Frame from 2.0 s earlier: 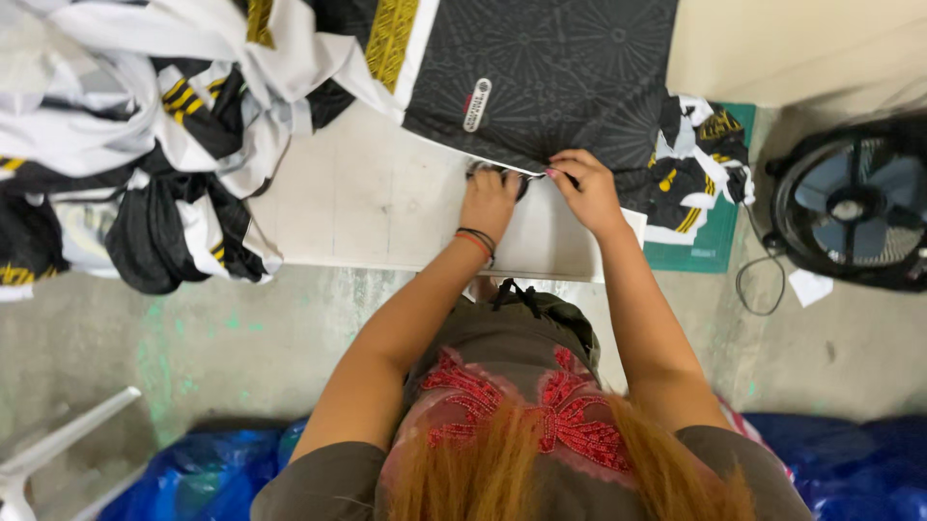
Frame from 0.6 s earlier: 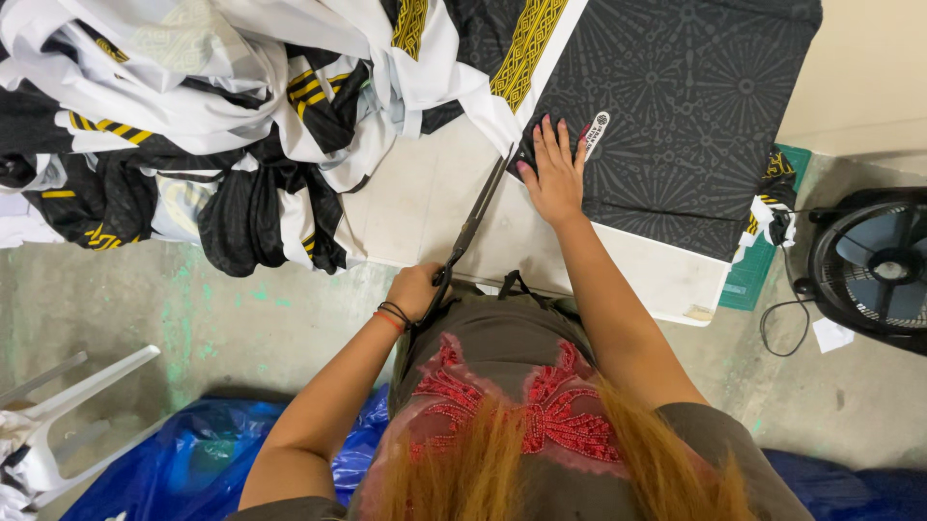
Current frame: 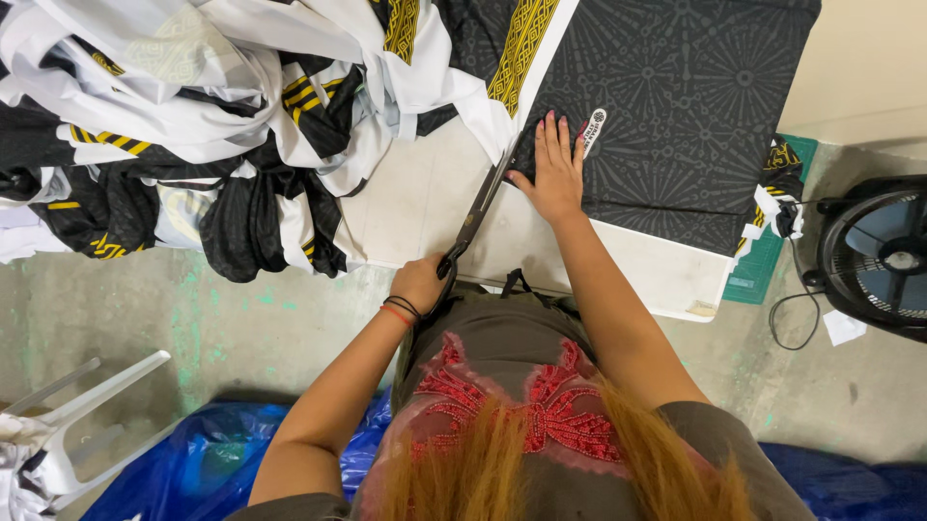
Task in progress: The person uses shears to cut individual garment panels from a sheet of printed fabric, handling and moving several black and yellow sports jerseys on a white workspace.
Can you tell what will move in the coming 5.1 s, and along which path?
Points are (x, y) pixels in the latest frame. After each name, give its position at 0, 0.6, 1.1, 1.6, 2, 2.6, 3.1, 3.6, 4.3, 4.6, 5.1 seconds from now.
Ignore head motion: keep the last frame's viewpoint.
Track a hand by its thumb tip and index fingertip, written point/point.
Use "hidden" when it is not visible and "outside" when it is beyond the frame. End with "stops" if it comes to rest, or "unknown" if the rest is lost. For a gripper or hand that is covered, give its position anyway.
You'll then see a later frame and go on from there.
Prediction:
large black shears: (474, 219) (474, 211) (480, 199) (489, 189) (494, 182) (498, 169) (499, 160) (502, 142) (501, 141) (508, 133) (507, 132)
black patterned jersey body panel: (666, 119) (657, 122) (656, 122) (651, 120) (646, 121) (631, 127) (627, 132) (622, 133) (615, 134) (620, 134) (615, 143)
left hand: (453, 269)/(446, 265) (452, 262)/(446, 256) (459, 254)/(453, 246) (477, 245)/(467, 234) (480, 238)/(471, 229) (488, 223)/(477, 217) (492, 219)/(479, 214) (494, 201)/(484, 199) (489, 200)/(483, 204) (504, 188)/(493, 187) (500, 189)/(488, 190)
right hand: (508, 176)/(543, 123) (504, 186)/(555, 128) (506, 190)/(556, 130) (505, 193)/(555, 133) (502, 201)/(549, 140) (498, 221)/(539, 160) (496, 232)/(536, 173) (493, 238)/(531, 180) (523, 197)/(530, 172) (516, 199)/(545, 140) (510, 225)/(539, 170)

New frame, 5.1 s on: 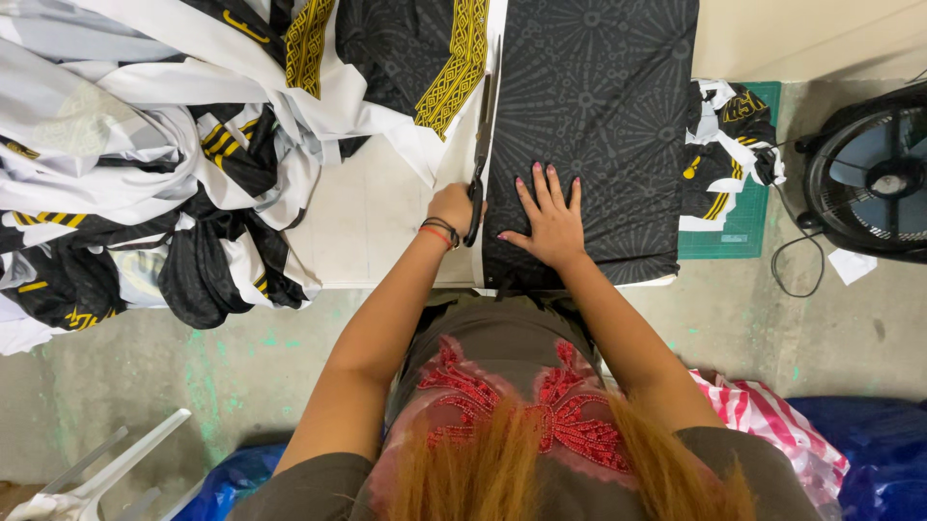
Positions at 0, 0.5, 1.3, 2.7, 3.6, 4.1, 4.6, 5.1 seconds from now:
large black shears: (482, 148) (488, 133) (497, 84) (444, 56) hidden hidden hidden hidden
black patterned jersey body panel: (589, 140) (590, 139) (596, 131) (586, 155) (564, 395) outside outside outside
left hand: (484, 204)/(474, 206) (492, 187)/(485, 194) (502, 142)/(496, 155) (439, 118)/(415, 112) (574, 355)/(603, 354) outside outside outside
right hand: (501, 236)/(520, 179) (500, 244)/(519, 188) (497, 252)/(518, 199) (530, 248)/(530, 234) (545, 453)/(611, 422) outside outside outside

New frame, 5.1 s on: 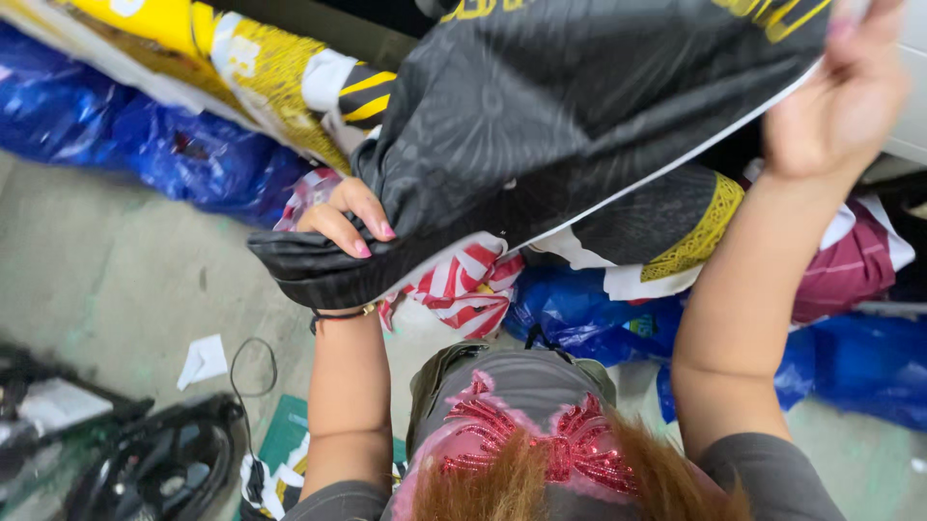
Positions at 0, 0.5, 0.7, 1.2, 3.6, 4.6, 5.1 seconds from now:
black patterned jersey body panel: (558, 123) (496, 107) (482, 52) (482, 52) hidden hidden hidden
left hand: (319, 253)/(357, 262) (416, 225)/(414, 205) (426, 220)/(424, 203) (321, 82)/(307, 83) unknown
right hand: (783, 77)/(831, 1) (673, 3)/outside outside outside unknown

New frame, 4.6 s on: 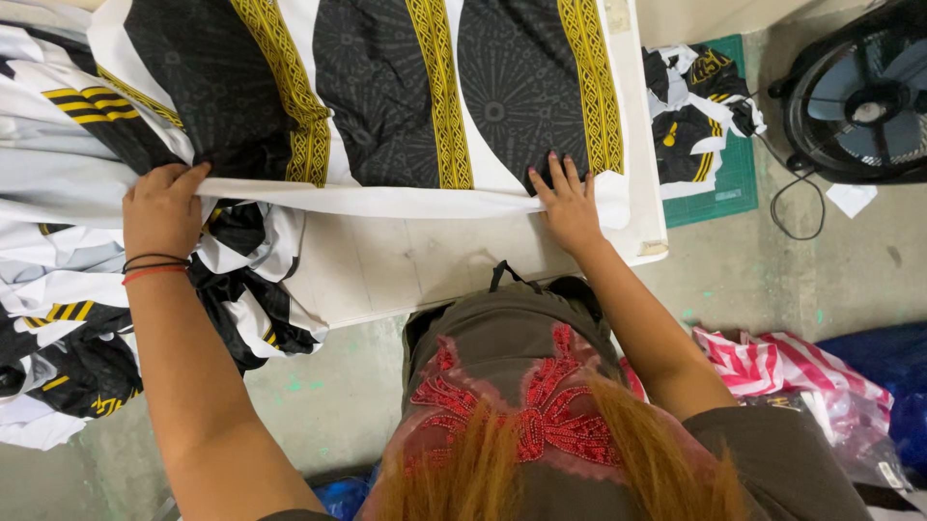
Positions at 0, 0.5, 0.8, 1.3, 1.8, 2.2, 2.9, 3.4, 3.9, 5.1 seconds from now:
large black shears: hidden hidden hidden hidden hidden hidden hidden hidden (398, 285) (427, 274)
white fabric sheet with black and yellow printed panels: (388, 98) (389, 130) (396, 153) (404, 164) (408, 161) (449, 124) (399, 106) (403, 123) (426, 106) (444, 98)
left hand: (194, 195)/(203, 176) (203, 250)/(199, 252) (249, 304)/(244, 304) (405, 262)/(396, 228) (417, 261)/(383, 226) (453, 232)/(437, 207) (444, 223)/(436, 208) (417, 164)/(400, 151) (423, 319)/(409, 312) (451, 321)/(443, 301)
right hand: (545, 206)/(531, 171) (543, 246)/(531, 211) (559, 220)/(563, 196) (628, 189)/(641, 183) (608, 157)/(606, 155) (780, 96)/(779, 89) (457, 146)/(442, 126) (443, 198)/(426, 187) (387, 133)/(364, 74) (468, 180)/(455, 149)

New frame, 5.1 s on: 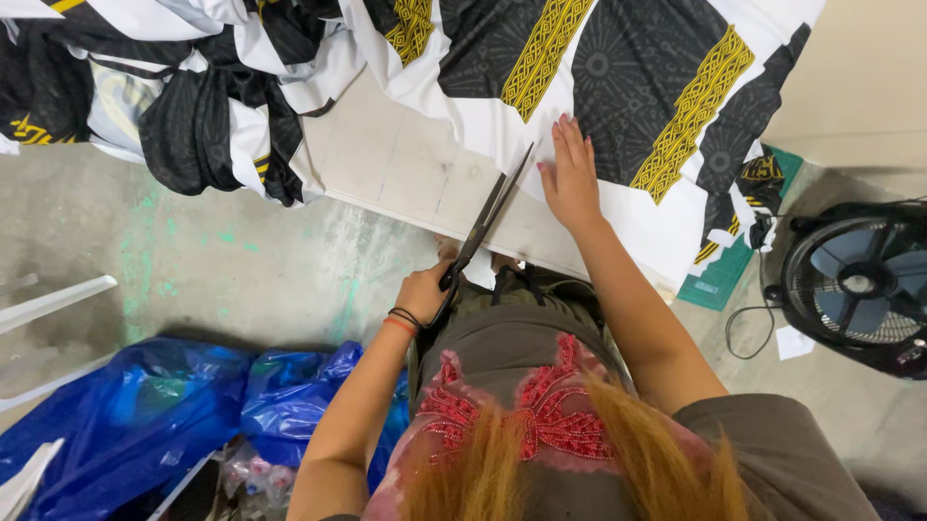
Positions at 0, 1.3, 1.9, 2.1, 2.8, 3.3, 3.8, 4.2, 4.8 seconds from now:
large black shears: (477, 236) (491, 224) (488, 224) (485, 228) (496, 216) (499, 211) (501, 205) (507, 201) (518, 190)
white fabric sheet with black and yellow printed panels: (572, 72) (567, 100) (573, 99) (567, 96) (562, 100) stops
left hand: (453, 286)/(452, 263) (473, 274)/(466, 264) (471, 269)/(463, 257) (471, 275)/(461, 257) (477, 276)/(473, 259) (480, 271)/(474, 257) (479, 262)/(471, 251) (490, 262)/(482, 251) (507, 251)/(498, 241)
right hand: (545, 164)/(552, 127) (522, 202)/(572, 145) (522, 190)/(554, 141) (457, 146)/(475, 101) (533, 193)/(570, 146) (527, 202)/(567, 153) (526, 207)/(565, 159) stops

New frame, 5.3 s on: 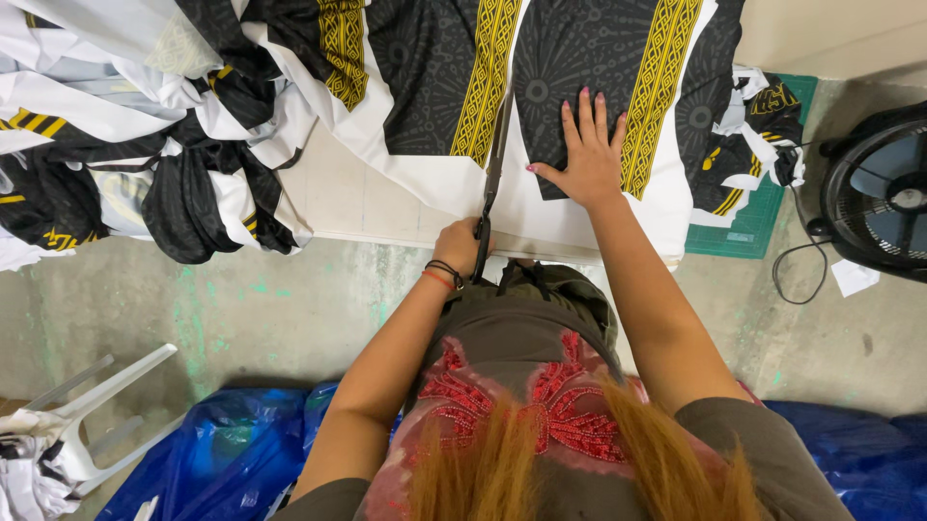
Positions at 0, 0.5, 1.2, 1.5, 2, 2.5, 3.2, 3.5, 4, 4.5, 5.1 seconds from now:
large black shears: (492, 177) (494, 168) (489, 165) (495, 153) (496, 145) (489, 152) (494, 138) (492, 138) (493, 128) (497, 120) (492, 111)
white fabric sheet with black and yellow printed panels: (519, 95) (521, 92) (517, 95) (519, 95) (520, 94) (516, 93) (515, 90) (513, 90) (511, 89) (511, 87) (503, 85)
left hand: (493, 241)/(483, 226) (493, 232)/(483, 221) (482, 227)/(477, 217) (493, 213)/(486, 202) (493, 204)/(486, 194) (485, 208)/(478, 201) (492, 197)/(484, 187) (490, 201)/(484, 199) (495, 193)/(488, 193) (501, 180)/(495, 182) (500, 173)/(495, 179)
right hand: (528, 170)/(568, 103) (526, 174)/(568, 109) (525, 180)/(566, 113) (524, 182)/(566, 115) (524, 186)/(565, 118) (524, 188)/(562, 122) (524, 200)/(556, 132) (522, 206)/(553, 138) (523, 215)/(549, 146) (522, 220)/(548, 152) (517, 228)/(541, 161)

